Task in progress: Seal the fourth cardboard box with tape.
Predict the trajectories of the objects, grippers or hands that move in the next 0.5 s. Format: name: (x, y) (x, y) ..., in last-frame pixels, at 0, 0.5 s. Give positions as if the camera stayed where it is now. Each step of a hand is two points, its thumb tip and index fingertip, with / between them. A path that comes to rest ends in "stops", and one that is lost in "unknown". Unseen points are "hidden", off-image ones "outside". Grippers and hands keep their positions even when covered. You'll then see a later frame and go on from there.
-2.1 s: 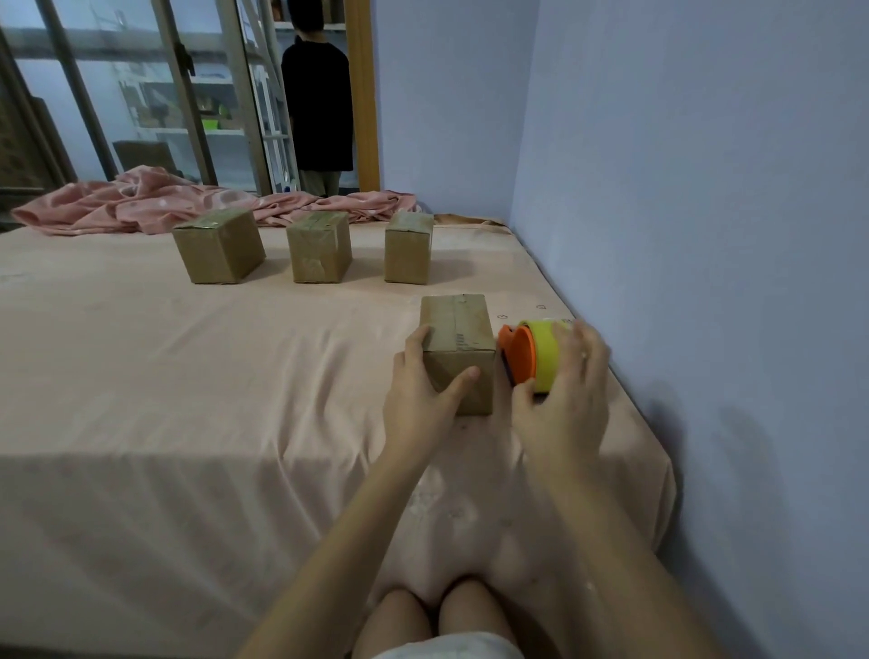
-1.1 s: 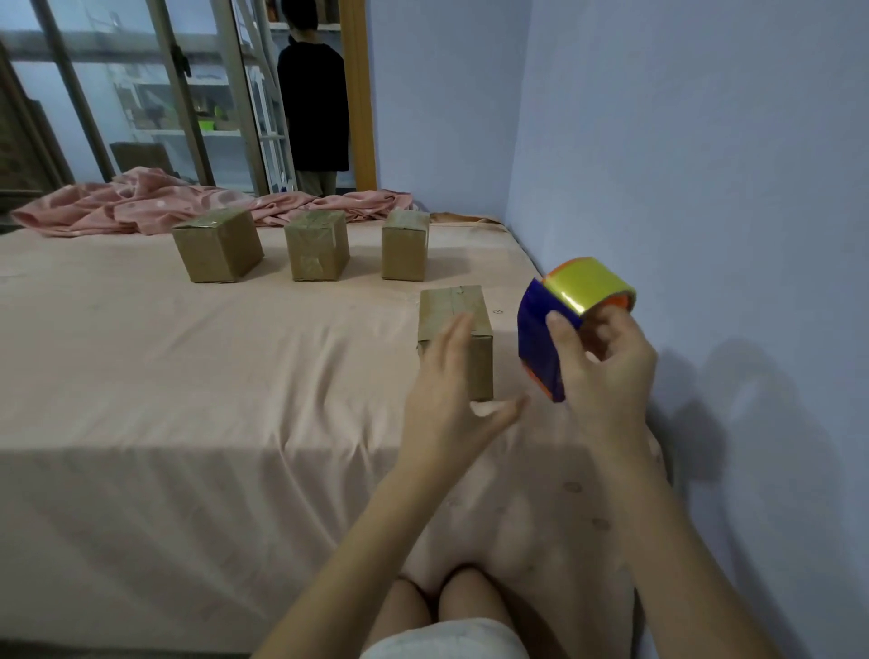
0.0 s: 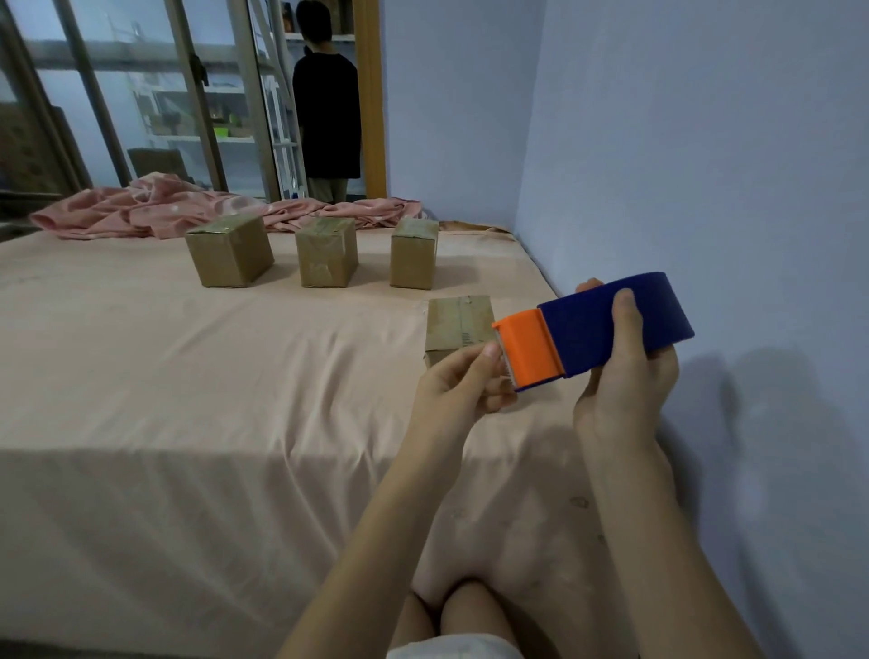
left hand: (491, 348)/(512, 355) (494, 340)/(532, 346)
right hand: (623, 291)/(624, 292) (620, 300)/(610, 303)

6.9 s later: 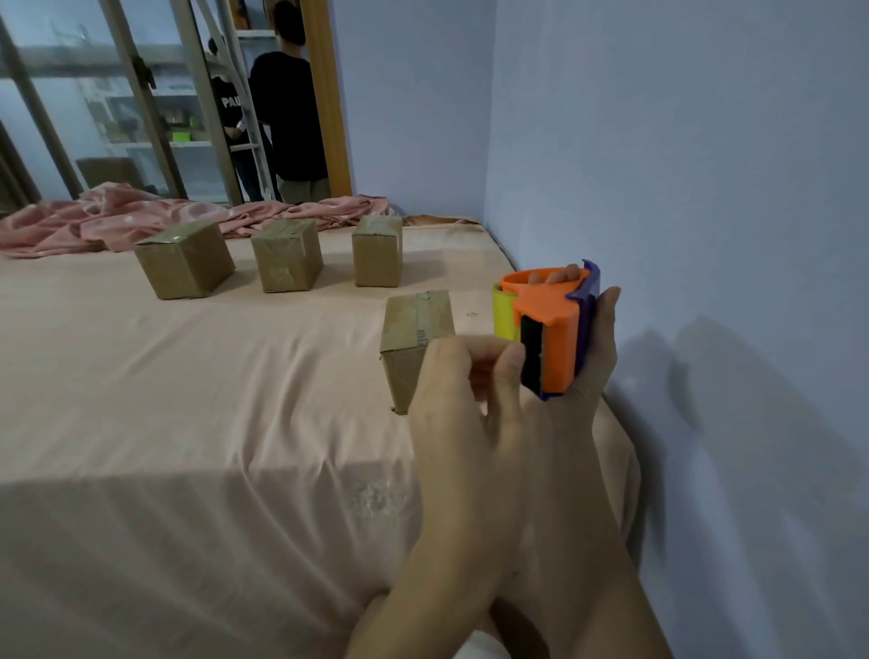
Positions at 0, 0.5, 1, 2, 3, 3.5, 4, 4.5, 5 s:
small cardboard box: (414, 345) (414, 345) (414, 345) (414, 345) (414, 345) (414, 345) (414, 345) (379, 341) (362, 336)
blue and orange tape dispenser: hidden hidden (550, 294) hidden (542, 256) (539, 264) (529, 284) (531, 293) (508, 304)
left hand: (519, 349)/(524, 358) (489, 302)/(498, 313) (434, 297)/(437, 310) unknown

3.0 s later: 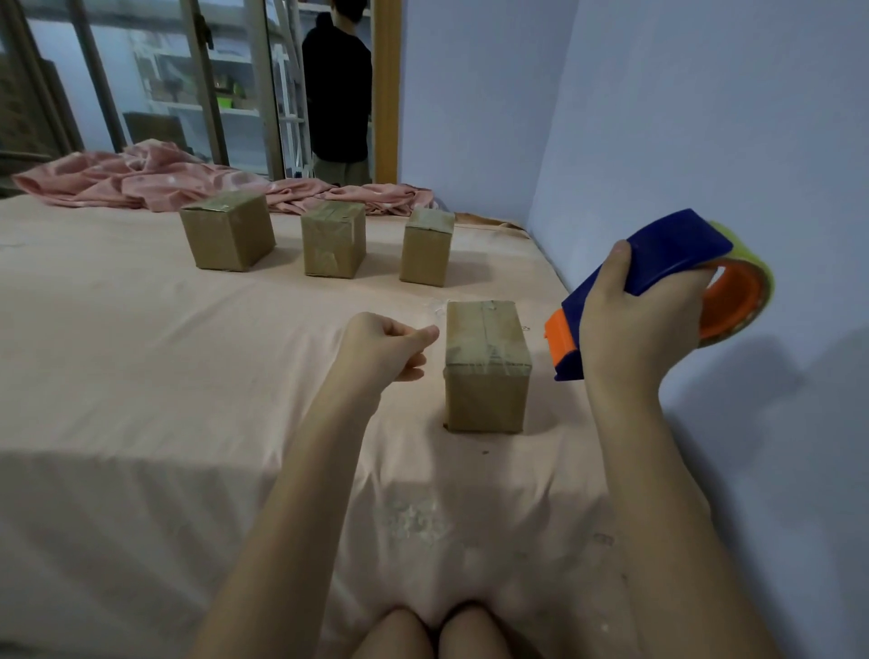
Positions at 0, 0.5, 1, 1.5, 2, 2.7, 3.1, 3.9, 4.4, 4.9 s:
small cardboard box: (486, 365) (486, 365) (486, 365) (487, 365) (449, 351) (445, 348) (453, 347) (456, 348) (464, 364) (455, 360)
blue and orange tape dispenser: (659, 285) (649, 293) (628, 313) (627, 322) (595, 330) (609, 315) (595, 333) (569, 384) stops
left hand: (435, 324)/(421, 347) (434, 333)/(422, 357) (441, 349)/(440, 378) (463, 378)/(439, 344) (530, 383)/(499, 323) (476, 372)/(484, 331) (499, 365)/(505, 309) (492, 362)/(505, 324) (415, 339)/(403, 295) (426, 377)/(414, 343)
right hand: (627, 239)/(682, 242) (608, 252)/(665, 250) (594, 272)/(648, 270) (601, 277)/(650, 278) (578, 287)/(609, 295) (576, 279)/(598, 282) (569, 308)/(582, 329) (586, 427)/(570, 379) (527, 366)/(523, 316) (493, 359)/(487, 332)

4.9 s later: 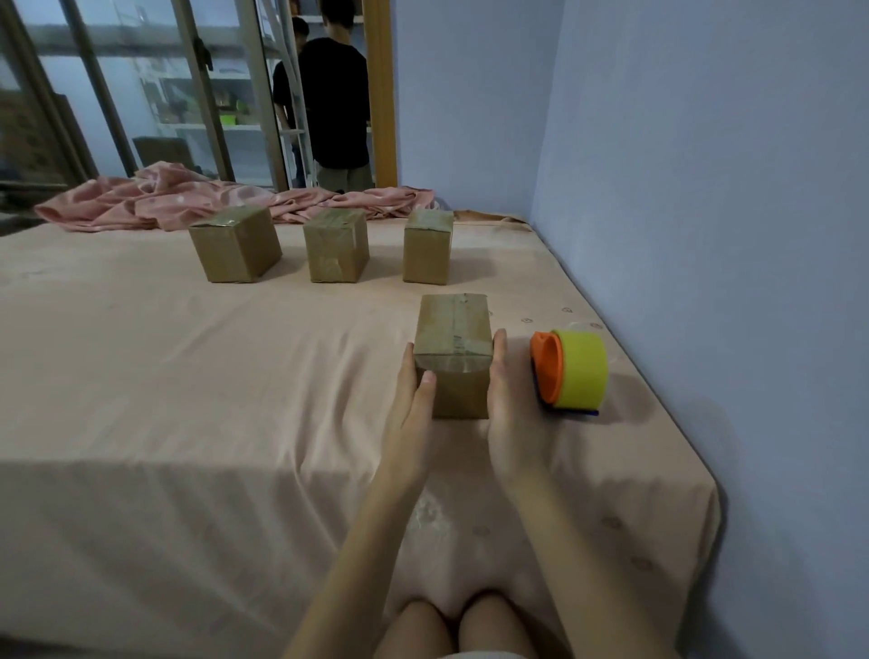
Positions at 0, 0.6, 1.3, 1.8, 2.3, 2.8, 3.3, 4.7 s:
small cardboard box: (454, 355) (454, 365) (456, 366) (455, 366) (455, 368) (453, 368) (456, 370) (494, 358)
left hand: (426, 373)/(414, 340) (411, 379)/(409, 352) (423, 372)/(417, 351) (430, 374)/(419, 356) (447, 363)/(417, 360) (444, 371)/(422, 363) (423, 371)/(421, 361) (461, 307)/(450, 314)
right hand: (489, 351)/(484, 325) (493, 376)/(497, 347) (491, 371)/(498, 347) (484, 372)/(496, 346) (470, 374)/(491, 345) (464, 368)/(495, 344) (494, 365)/(498, 350) (438, 470)/(472, 394)

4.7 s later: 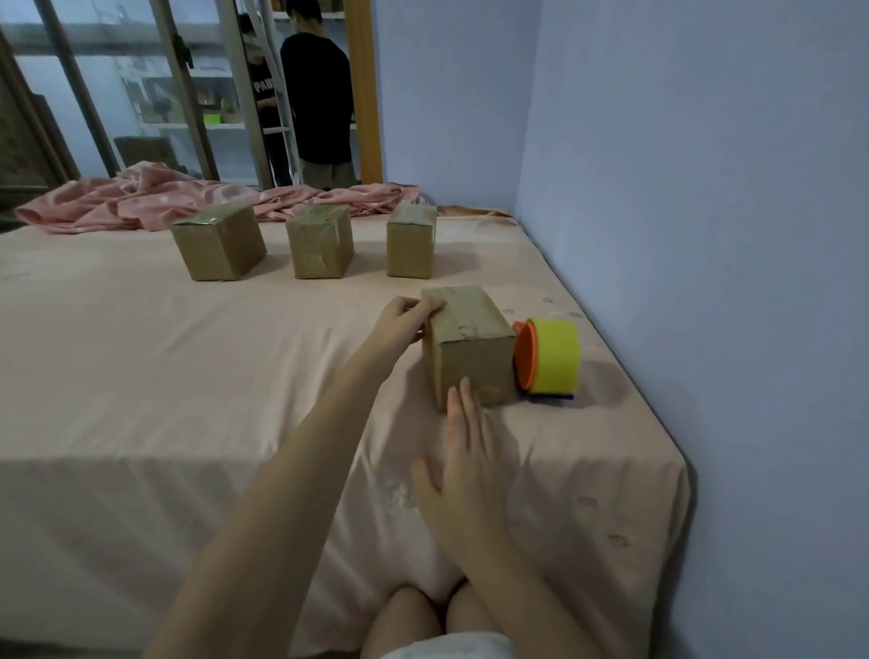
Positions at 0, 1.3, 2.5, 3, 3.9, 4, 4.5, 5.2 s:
blue and orange tape dispenser: (547, 359) (606, 311) (601, 330) (593, 342) (582, 338) (576, 330) (536, 318) (607, 254)
left hand: (440, 297)/(430, 306) (549, 411)/(494, 273) (492, 333)/(521, 349) (492, 342)/(514, 349) (460, 337)/(474, 357) (452, 330)/(466, 353) (405, 342)/(411, 367) (406, 303)/(414, 331)
right hand: (417, 455)/(449, 381) (585, 303)/(602, 290) (627, 306)/(638, 293) (624, 322)/(629, 314) (615, 294)/(642, 321) (609, 289)/(637, 316) (578, 270)/(577, 280) (564, 223)/(596, 221)

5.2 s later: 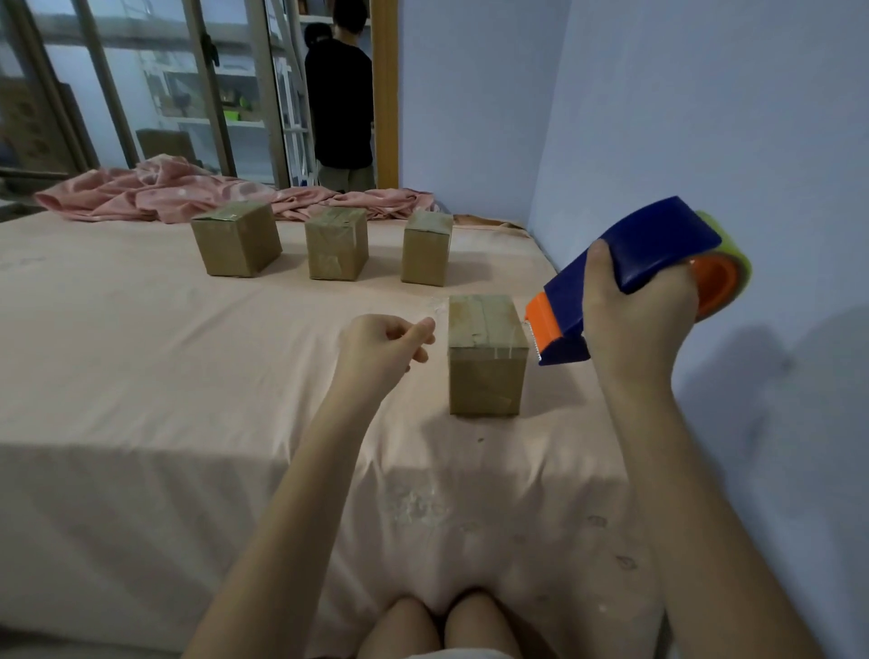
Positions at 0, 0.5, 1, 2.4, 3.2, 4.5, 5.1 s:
blue and orange tape dispenser: (635, 274) (626, 273) (609, 286) (607, 299) (624, 298) (611, 312) (554, 334)
left hand: (428, 311)/(434, 340) (431, 314)/(436, 342) (435, 335)/(440, 364) (498, 368)/(501, 323) (481, 379)/(487, 340) (494, 374)/(492, 337) (496, 356)/(495, 336)
right hand: (594, 242)/(627, 241) (581, 243)/(612, 239) (565, 260)/(584, 262) (578, 267)/(592, 269) (623, 262)/(630, 266) (577, 291)/(596, 313) (562, 375)/(554, 349)

